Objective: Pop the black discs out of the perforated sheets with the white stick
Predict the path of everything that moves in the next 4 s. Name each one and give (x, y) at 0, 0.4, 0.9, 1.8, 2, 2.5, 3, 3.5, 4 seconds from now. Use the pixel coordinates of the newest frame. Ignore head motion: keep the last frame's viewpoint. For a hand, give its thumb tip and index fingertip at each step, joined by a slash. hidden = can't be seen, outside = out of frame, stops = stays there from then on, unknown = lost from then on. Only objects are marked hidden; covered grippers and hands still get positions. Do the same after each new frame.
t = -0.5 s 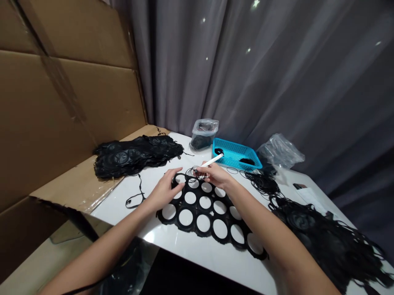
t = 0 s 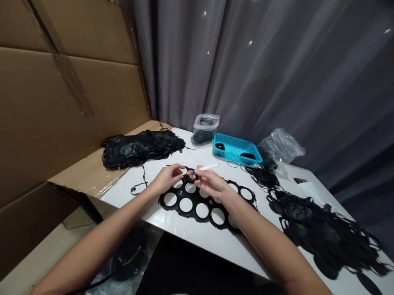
white stick: (206, 168) (191, 178) (184, 190) (205, 183) (204, 185) (198, 203) (221, 173) (219, 190) (219, 192)
bunch of thin black rubber rings: (190, 173) (179, 185) (175, 185) (190, 186) (189, 186) (189, 187) (206, 177) (204, 190) (205, 190)
left hand: (187, 177)/(188, 173) (177, 208)/(180, 196) (177, 207)/(181, 196) (186, 208)/(188, 194) (186, 208)/(189, 194) (186, 208)/(189, 194) (193, 205)/(196, 194) (198, 213)/(203, 199) (198, 214)/(203, 200)
right hand: (193, 173)/(198, 174) (178, 186)/(181, 188) (178, 186)/(179, 191) (191, 190)/(195, 193) (191, 190)/(195, 195) (191, 193)/(191, 196) (209, 178)/(214, 182) (205, 193)/(210, 197) (205, 194)/(210, 199)

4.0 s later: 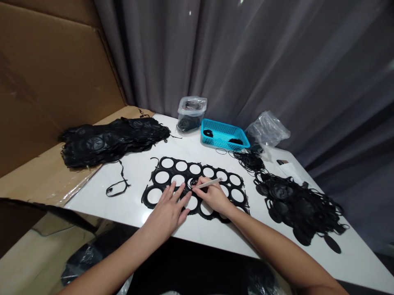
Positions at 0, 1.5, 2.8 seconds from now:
white stick: (208, 184) (227, 187) (245, 176)
bunch of thin black rubber rings: (193, 184) (208, 184) (220, 186)
left hand: (186, 208)/(191, 193) (202, 209)/(207, 194) (215, 194)/(217, 180)
right hand: (194, 187)/(198, 192) (211, 190)/(214, 195) (231, 180)/(236, 182)

